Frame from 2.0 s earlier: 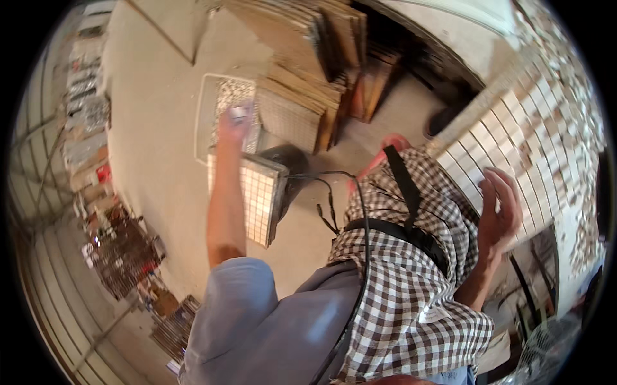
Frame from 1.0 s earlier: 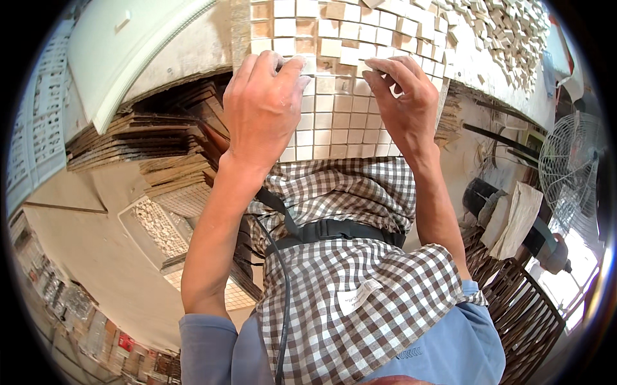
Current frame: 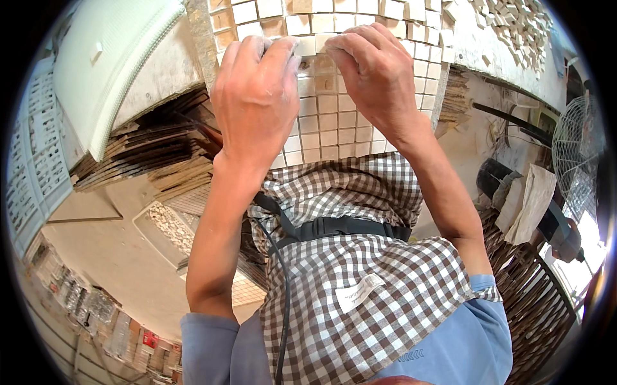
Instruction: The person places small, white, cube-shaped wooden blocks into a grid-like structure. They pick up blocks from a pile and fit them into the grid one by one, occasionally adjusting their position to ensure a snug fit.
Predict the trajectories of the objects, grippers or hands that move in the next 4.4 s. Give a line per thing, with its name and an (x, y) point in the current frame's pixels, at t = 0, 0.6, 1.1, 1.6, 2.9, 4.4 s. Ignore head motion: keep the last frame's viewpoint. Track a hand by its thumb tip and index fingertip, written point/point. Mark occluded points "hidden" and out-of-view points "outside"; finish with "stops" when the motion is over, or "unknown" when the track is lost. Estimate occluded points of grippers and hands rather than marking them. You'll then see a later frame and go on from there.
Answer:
left hand: (290, 60)/(291, 44) (293, 11)/outside (285, 8)/outside outside (286, 28)/(284, 16) (286, 41)/(296, 30)
right hand: (340, 52)/(334, 46) (362, 15)/(359, 5) (376, 17)/(372, 13) outside (335, 7)/outside (332, 12)/outside

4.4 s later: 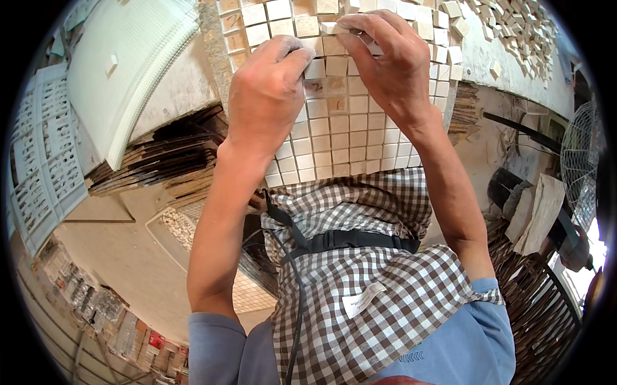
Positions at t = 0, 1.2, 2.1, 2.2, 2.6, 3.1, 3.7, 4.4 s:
small white square block: hidden hidden (345, 62) (340, 78) (355, 100) (342, 107) (491, 38) (473, 24)
left hand: (298, 62)/(307, 52) (322, 40)/(318, 40) (335, 59)/(335, 49) (335, 70)/(338, 62) (294, 100)/(293, 84) (321, 119)/(328, 102) (311, 123)/(313, 108) outside
right hand: (341, 33)/(341, 21) (348, 34)/(344, 31) (355, 68)/(351, 56) (353, 85)/(347, 62) (360, 113)/(359, 91) (350, 117)/(345, 101) (469, 27)/(472, 19) (481, 28)/(470, 28)

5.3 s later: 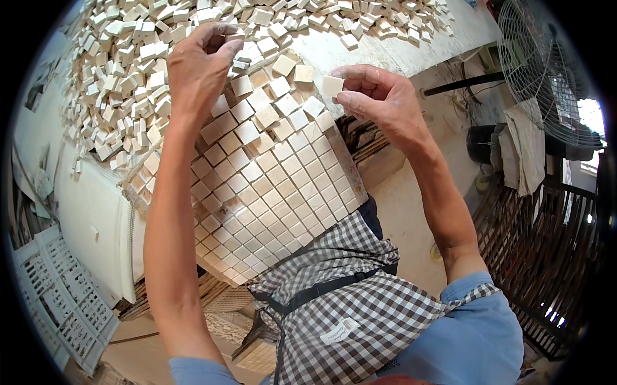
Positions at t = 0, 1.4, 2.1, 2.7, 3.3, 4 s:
small white square block: (332, 87) (349, 72) (349, 72) (350, 99) (353, 94) (348, 94)
small cream square block: hidden (268, 141) (280, 148) (309, 175) (325, 180) (329, 185)
left hand: (238, 40)/(233, 31) (268, 138)/(269, 127) (278, 147)/(279, 135) (309, 173)/(310, 161) (325, 178)/(326, 167) (329, 184)/(329, 172)
right hand: (340, 96)/(331, 76) (357, 55)/(354, 48) (351, 62)/(350, 44) (358, 109)/(353, 73) (356, 104)/(358, 73) (379, 81)/(382, 63)

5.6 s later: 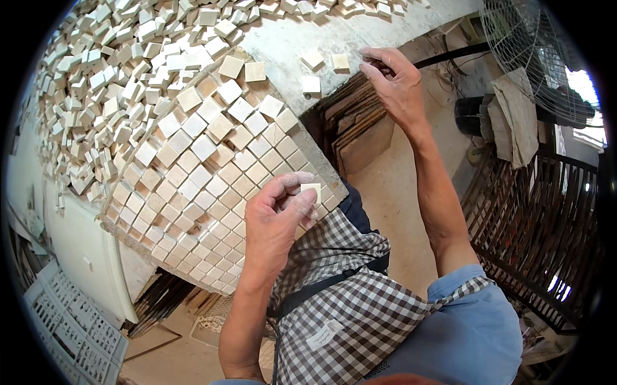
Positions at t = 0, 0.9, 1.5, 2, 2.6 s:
small cream square block: (310, 193) (306, 187) (287, 187) (282, 223) (259, 242)
small white square block: hidden (330, 45) (311, 132) (294, 217) (275, 218)
left hand: (311, 190)/(311, 179) (303, 187)/(306, 176) (282, 188)/(298, 184) (290, 228)/(287, 194) (267, 244)/(267, 218)
right hand: (366, 65)/(363, 52) (337, 42)/(334, 42) (301, 187)/(293, 175) (308, 224)/(289, 210) (285, 225)/(274, 210)

